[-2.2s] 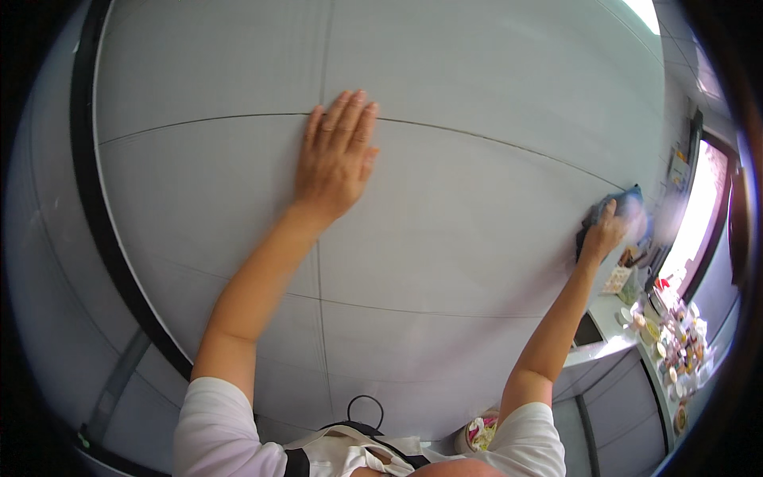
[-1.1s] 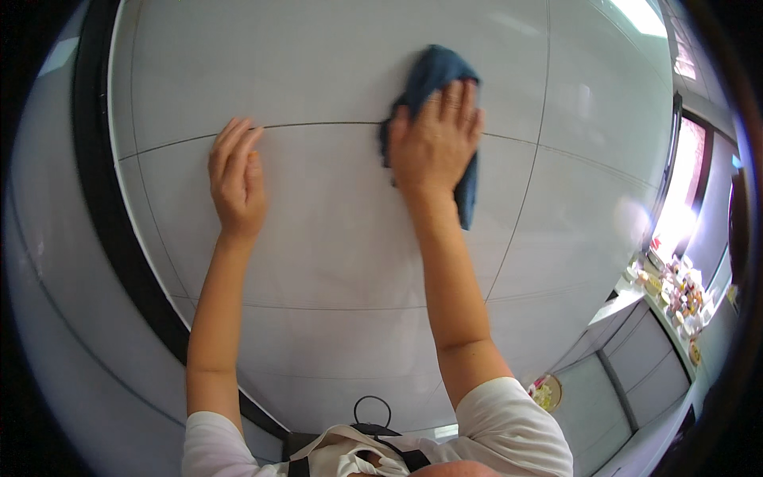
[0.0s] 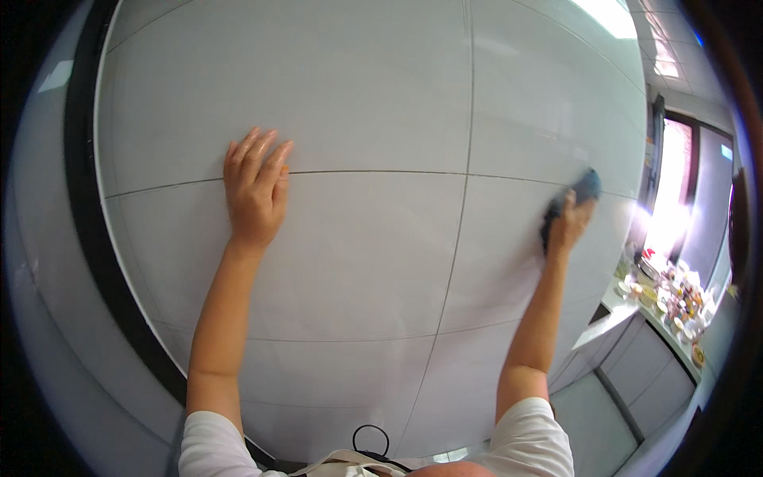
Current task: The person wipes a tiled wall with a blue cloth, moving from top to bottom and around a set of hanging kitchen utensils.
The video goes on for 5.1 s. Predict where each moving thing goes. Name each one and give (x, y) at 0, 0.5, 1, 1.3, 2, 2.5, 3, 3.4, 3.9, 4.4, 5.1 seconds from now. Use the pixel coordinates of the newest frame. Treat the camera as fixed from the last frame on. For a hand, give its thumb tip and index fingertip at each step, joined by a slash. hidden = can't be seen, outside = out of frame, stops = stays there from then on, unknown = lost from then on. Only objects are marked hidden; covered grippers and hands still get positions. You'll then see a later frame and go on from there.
blue cloth: (570, 205) (550, 172) (298, 103) (172, 139) (146, 170) (149, 115) (149, 116) (147, 123) (221, 234) (234, 53) (150, 82)
left hand: (282, 164)/(290, 142) (243, 144)/(247, 125) (128, 175)/(127, 158) (98, 206)/(95, 187) (91, 225)/(90, 206) (97, 225)/(94, 207) (99, 223)/(96, 203) (101, 224)/(98, 205) (110, 206)/(106, 188) (125, 170)/(122, 153) (122, 171)/(120, 153)
right hand: (571, 191)/(592, 193) (548, 155)/(570, 158) (272, 97)/(303, 76) (151, 149)/(158, 121) (132, 187)/(124, 165) (130, 132)/(125, 114) (133, 133)/(125, 120) (130, 140)/(122, 123) (211, 253)/(202, 230) (210, 50)/(228, 25) (134, 93)/(131, 74)

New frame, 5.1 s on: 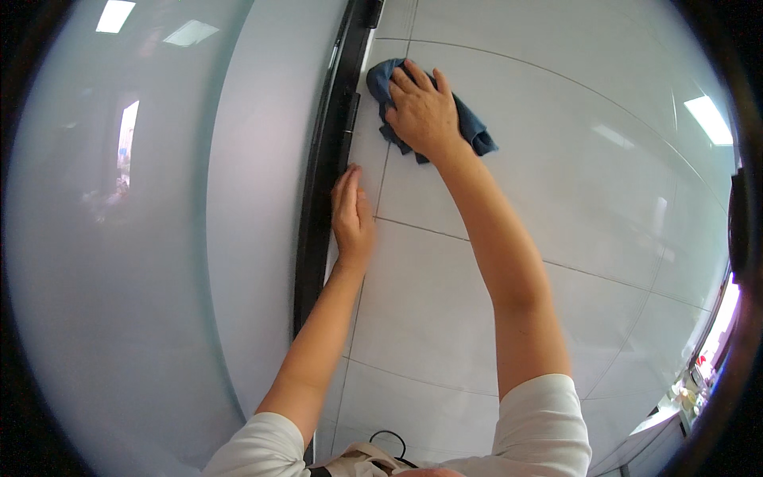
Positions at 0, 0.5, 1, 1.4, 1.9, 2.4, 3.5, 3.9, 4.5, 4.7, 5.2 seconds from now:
blue cloth: (420, 107) (445, 222) (569, 138) (679, 256) (592, 238) (388, 208) (592, 293) (396, 216) (375, 362) (436, 373) (537, 335)
left hand: (358, 191)/(357, 167) (359, 188)/(357, 166) (422, 171)/(415, 145) (421, 188)/(416, 165) (403, 201)/(402, 181) (338, 222)/(347, 204) (427, 231)/(423, 194) (303, 285)/(304, 255) (313, 289)/(316, 263) (343, 317)/(337, 291) (344, 316)/(335, 293)
right hand: (392, 107)/(392, 82) (415, 223)/(420, 194) (550, 127)/(566, 109) (682, 245)/(689, 239) (582, 222)/(605, 218) (357, 215)/(367, 183) (591, 279)/(614, 275) (367, 218)/(372, 188) (348, 372)/(338, 351) (415, 384)/(421, 371) (531, 319)/(554, 313)

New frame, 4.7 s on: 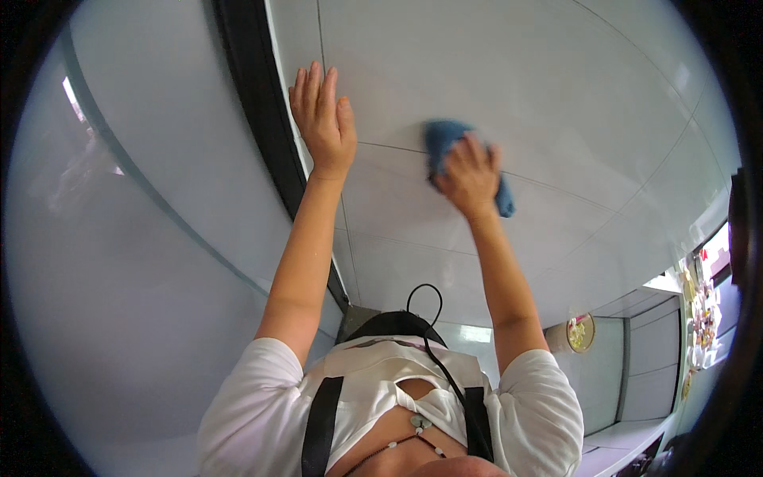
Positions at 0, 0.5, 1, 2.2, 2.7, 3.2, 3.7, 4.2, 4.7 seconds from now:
blue cloth: (463, 161) (571, 123) (410, 121) (444, 172) (560, 196) (445, 149) (535, 224) (544, 220) (481, 188)
left hand: (344, 97)/(331, 69) (348, 103)/(331, 79) (335, 91)/(333, 65) (343, 112)/(327, 87) (357, 108)/(332, 82) (323, 120)/(305, 98) (362, 193)/(357, 175) (354, 197)/(347, 178) (355, 189)/(347, 166)
right hand: (441, 175)/(445, 158) (563, 103)/(588, 103) (384, 140)/(371, 115) (426, 181)/(427, 164) (556, 187)/(584, 194) (418, 153)/(429, 138) (521, 219)/(544, 210) (536, 209)/(564, 216) (458, 190)/(472, 181)

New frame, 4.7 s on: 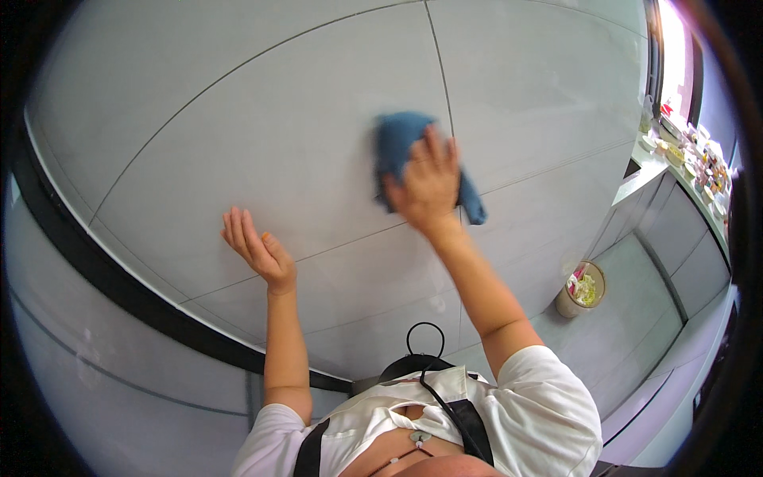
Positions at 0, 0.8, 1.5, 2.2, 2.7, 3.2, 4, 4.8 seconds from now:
blue cloth: (417, 160) (342, 40) (558, 66) outside outside (592, 38) outside (477, 194)
left hand: (265, 234)/(243, 210) (226, 193)/(210, 172) (206, 146)/(200, 125) (204, 147)/(199, 128) (196, 159)/(188, 142) (198, 155)/(184, 139) (87, 130)/(98, 111) (335, 247)/(339, 226)
right hand: (392, 179)/(403, 156) (310, 69)/(316, 36) (551, 48)/(580, 54) (367, 16)/outside outside (587, 14)/(601, 22) (149, 5)/outside (457, 203)/(465, 176)

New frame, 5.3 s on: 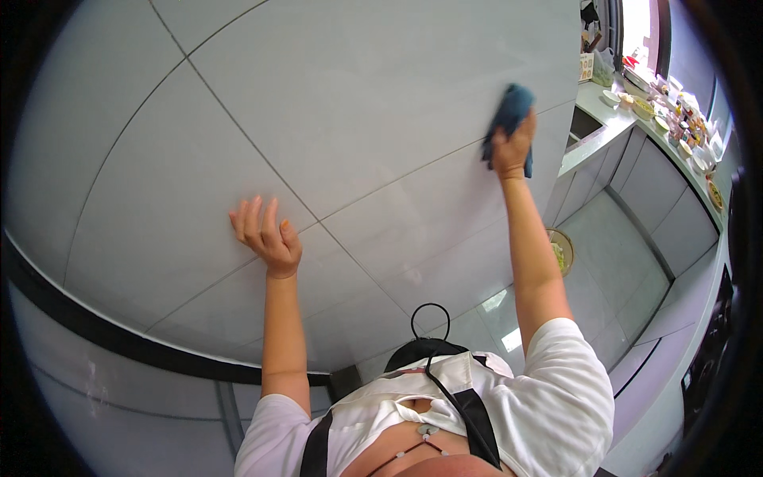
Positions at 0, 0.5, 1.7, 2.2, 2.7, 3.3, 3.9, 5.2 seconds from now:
blue cloth: (510, 126) (467, 84) (582, 81) (499, 112) (584, 43) outside outside outside
left hand: (281, 218)/(273, 196) (264, 197)/(252, 171) (301, 131)/(284, 106) (354, 88)/(339, 65) (339, 67)/(321, 46) outside outside outside
right hand: (497, 125)/(522, 104) (448, 87)/(482, 71) (576, 71)/(592, 71) (484, 120)/(494, 95) (580, 37)/(593, 36) (444, 20)/outside outside unknown

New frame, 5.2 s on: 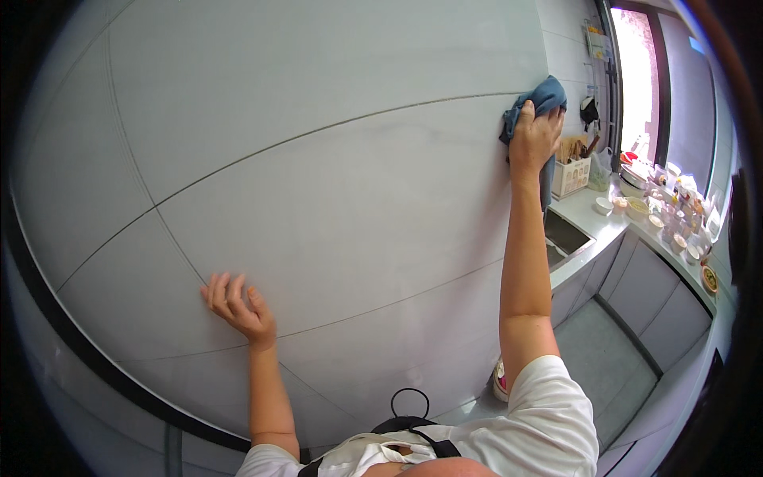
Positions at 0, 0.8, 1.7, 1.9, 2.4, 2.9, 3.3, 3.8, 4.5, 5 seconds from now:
blue cloth: (535, 119) (378, 55) (380, 335) (462, 311) (550, 266) (514, 282) (350, 332) (174, 383) (368, 378) (514, 314)
left hand: (249, 289)/(241, 277) (220, 353)/(215, 336) (286, 397)/(275, 383) (351, 391)/(346, 376) (383, 385)/(379, 369) (313, 402)/(296, 386) (233, 418)/(215, 402) (167, 428)/(158, 415) (265, 425)/(265, 418) (345, 409)/(345, 406)
right hand: (524, 103)/(548, 97) (319, 47)/(364, 10) (350, 363)/(349, 348) (433, 333)/(448, 318) (530, 281)/(555, 249) (491, 303)/(496, 277) (325, 353)/(329, 327) (172, 395)/(156, 382) (351, 391)/(350, 380) (500, 325)/(518, 302)

